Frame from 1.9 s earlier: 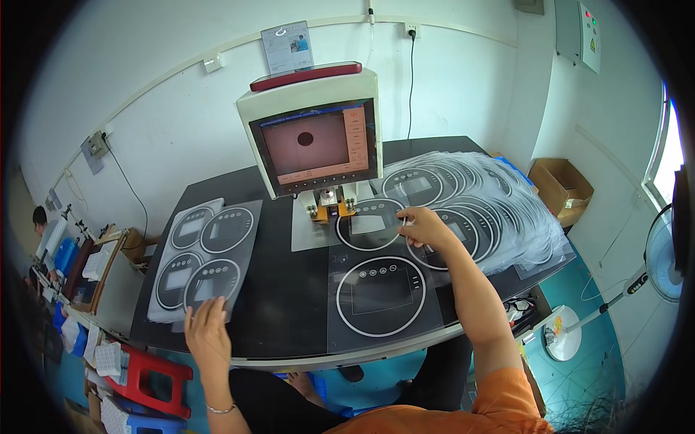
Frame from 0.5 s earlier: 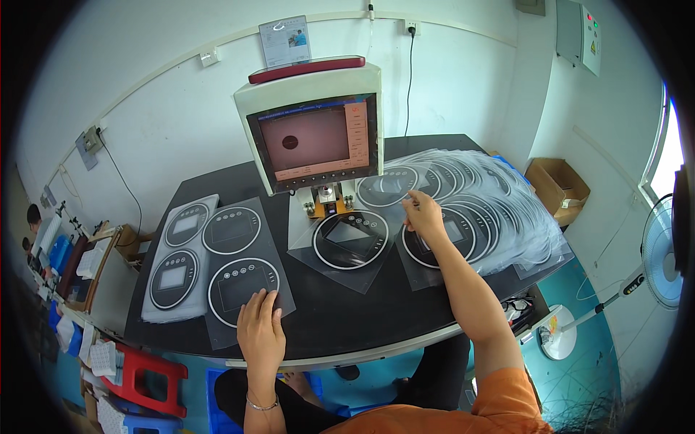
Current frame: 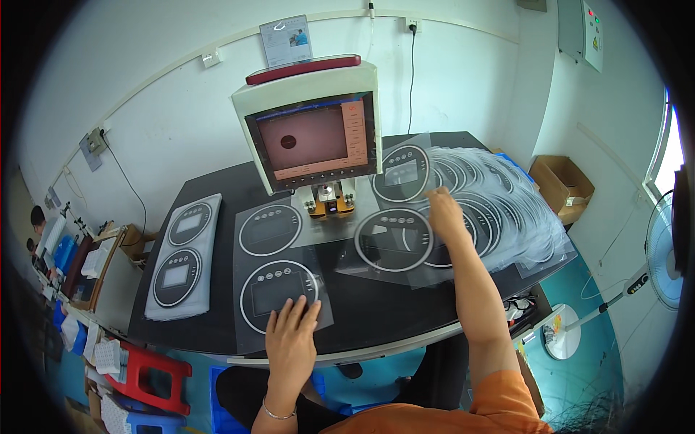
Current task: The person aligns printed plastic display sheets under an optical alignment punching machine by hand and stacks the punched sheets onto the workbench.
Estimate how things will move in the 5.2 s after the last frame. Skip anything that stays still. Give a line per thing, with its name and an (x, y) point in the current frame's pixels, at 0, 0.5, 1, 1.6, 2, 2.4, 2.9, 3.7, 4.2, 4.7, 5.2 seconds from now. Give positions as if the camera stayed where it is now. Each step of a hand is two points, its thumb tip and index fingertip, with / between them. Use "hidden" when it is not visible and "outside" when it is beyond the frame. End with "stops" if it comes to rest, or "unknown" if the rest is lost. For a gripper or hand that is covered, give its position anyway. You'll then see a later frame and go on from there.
clear sheet with two printed rings: (397, 205) (419, 207) (439, 202) stops
clear sheet with two printed rings: (274, 258) (304, 262) (305, 258) (295, 209) (295, 208) (305, 217) (372, 250) (382, 246) (374, 251) (375, 253) (374, 228)
clear sheet with two printed rings: (182, 246) (182, 246) (182, 246) (182, 246) (182, 246) (182, 246) (182, 246) (187, 252) (188, 252) (223, 259) (224, 259)
left hand: (312, 322)/(315, 302) (341, 337)/(348, 318) (337, 328)/(344, 309) (331, 251)/(332, 236) (339, 251)/(338, 233) (349, 260)/(349, 241) (390, 358)/(398, 323) (205, 313)/(198, 301) (193, 299)/(192, 295) (273, 307)/(271, 295) unknown
right hand: (433, 210)/(425, 198) (437, 210)/(435, 193) (421, 224)/(420, 207) (411, 224)/(407, 207) (413, 224)/(406, 207) (390, 224)/(388, 212) (399, 228)/(399, 210) (407, 226)/(407, 209) (416, 230)/(407, 219) (417, 233)/(406, 223) (411, 219)/(406, 206)

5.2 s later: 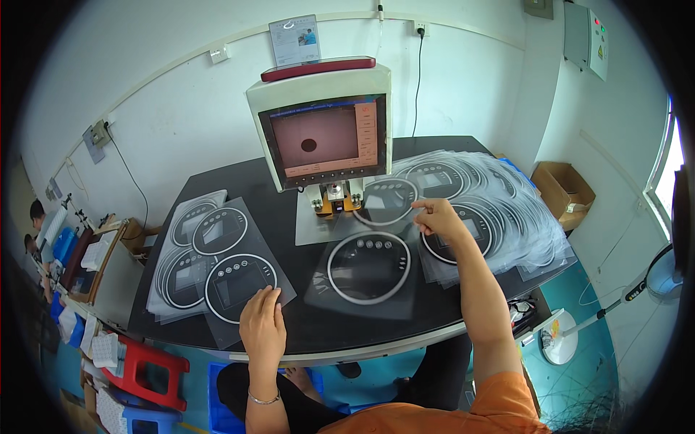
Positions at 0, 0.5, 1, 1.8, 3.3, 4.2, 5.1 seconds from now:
clear sheet with two printed rings: (377, 228) (378, 209) (377, 208) (426, 208) (437, 205) stops
clear sheet with two printed rings: (228, 256) (229, 255) (229, 255) (301, 264) (303, 209) (330, 233) (376, 252)
right hand: (414, 220)/(409, 207) (414, 209)/(414, 197) (412, 210)/(414, 196) (467, 209)/(455, 198) (428, 228)/(426, 210) (381, 236)/(380, 226) (404, 230)/(404, 215)

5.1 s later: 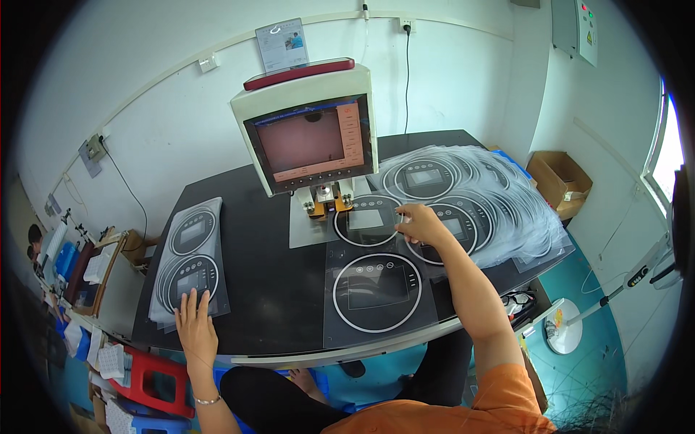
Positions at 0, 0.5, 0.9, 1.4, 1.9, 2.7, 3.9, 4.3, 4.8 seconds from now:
clear sheet with two printed rings: (371, 251) (372, 250) (372, 223) (371, 209) (369, 207) (415, 203) (433, 200) stops
clear sheet with two printed rings: (192, 255) (212, 261) (201, 250) (232, 258) (232, 258) (300, 265) (297, 230) (297, 212) (297, 211)
left hand: (205, 318)/(203, 293) (250, 301)/(245, 295) (207, 290)/(204, 274) (282, 305)/(279, 294) (280, 305)/(278, 293) (338, 339)/(346, 323) (332, 287)/(340, 275) (328, 263)/(339, 240) (333, 258)/(336, 235)
right hand: (398, 228)/(398, 212) (402, 228)/(399, 213) (405, 213)/(400, 202) (406, 205)/(403, 193) (401, 202)/(406, 192) (453, 207)/(449, 190) (414, 228)/(411, 212) (413, 227)/(411, 210) (410, 220)/(408, 204)

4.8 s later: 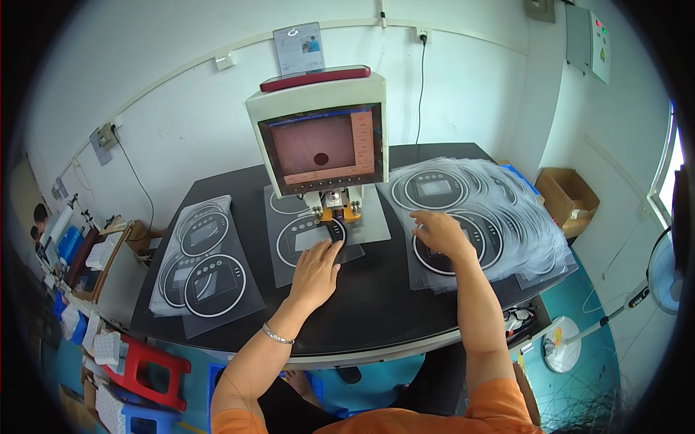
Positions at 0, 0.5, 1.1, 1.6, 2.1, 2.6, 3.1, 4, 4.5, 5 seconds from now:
clear sheet with two printed rings: (303, 215) (318, 242) (377, 256) (379, 256) (375, 232) (376, 219) (380, 215) (419, 215) (437, 210) (437, 210)
clear sheet with two printed rings: (208, 254) (208, 254) (208, 254) (211, 266) (215, 264) (249, 260) (251, 259) (296, 268) (305, 264) (305, 265)
left hand: (335, 264)/(340, 241) (359, 296)/(364, 274) (282, 322)/(266, 294) (266, 351)/(249, 325) (190, 316)/(194, 307) (282, 318)/(287, 309) (284, 317)/(290, 309) (321, 343)/(337, 325) (327, 340)/(343, 324) (330, 339)/(342, 324)
right hand: (415, 231)/(414, 215) (379, 244)/(381, 236) (407, 237)/(408, 220) (409, 238)/(409, 222) (410, 222)/(406, 213) (411, 212)/(409, 205) (412, 211)/(418, 199) (452, 220)/(448, 205) (402, 253)/(400, 235) (403, 251)/(399, 231)

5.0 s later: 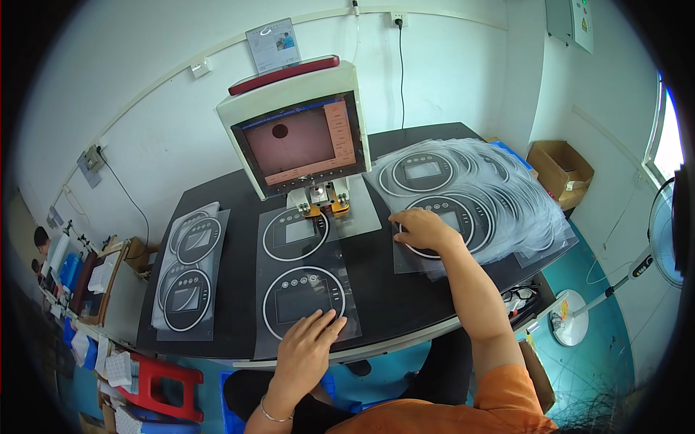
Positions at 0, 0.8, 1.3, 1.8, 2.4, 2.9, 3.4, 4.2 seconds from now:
clear sheet with two printed rings: (299, 264) (293, 210) (286, 212) (349, 258) (378, 240) (379, 242) (373, 224) (369, 202)
clear sheet with two printed rings: (193, 267) (193, 267) (193, 267) (193, 267) (194, 267) (204, 280) (218, 274) (227, 269)
left hand: (332, 336)/(342, 320) (334, 255)/(333, 239) (330, 251)/(328, 234) (397, 355)/(400, 320) (232, 341)/(214, 322) (237, 363)/(233, 347) (253, 312)/(248, 299) (276, 311)/(271, 297)
right hand: (398, 240)/(392, 219) (400, 235)/(394, 216) (386, 229)/(380, 211) (384, 234)/(380, 222) (408, 221)/(406, 204) (409, 222)/(406, 209) (409, 211)/(401, 203) (397, 199)/(402, 188)

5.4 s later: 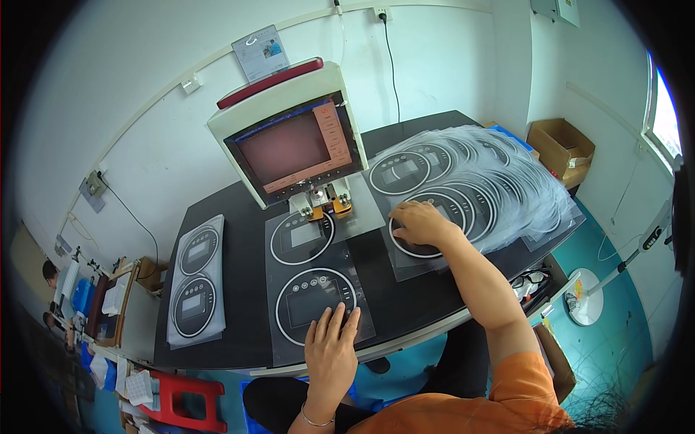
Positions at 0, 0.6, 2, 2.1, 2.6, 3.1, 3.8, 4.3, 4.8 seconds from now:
clear sheet with two printed rings: (307, 266) (307, 268) (292, 220) (293, 220) (291, 219) (347, 267) (374, 250) (368, 230) (368, 209)
clear sheet with two printed rings: (195, 276) (195, 276) (195, 276) (195, 276) (195, 276) (195, 276) (194, 277) (214, 295) (208, 292)
left hand: (352, 331)/(356, 311) (358, 336)/(356, 313) (342, 255)/(343, 238) (346, 253)/(342, 235) (346, 252)/(342, 235) (403, 349)/(408, 318) (224, 333)/(209, 320) (278, 365)/(259, 346) (228, 350)/(224, 336)
right hand: (396, 233)/(393, 216) (405, 228)/(400, 212) (407, 228)/(402, 210) (407, 228)/(402, 210) (401, 220)/(394, 203) (375, 235)/(376, 220) (397, 220)/(397, 203) (407, 208)/(400, 197) (405, 197)/(402, 184)

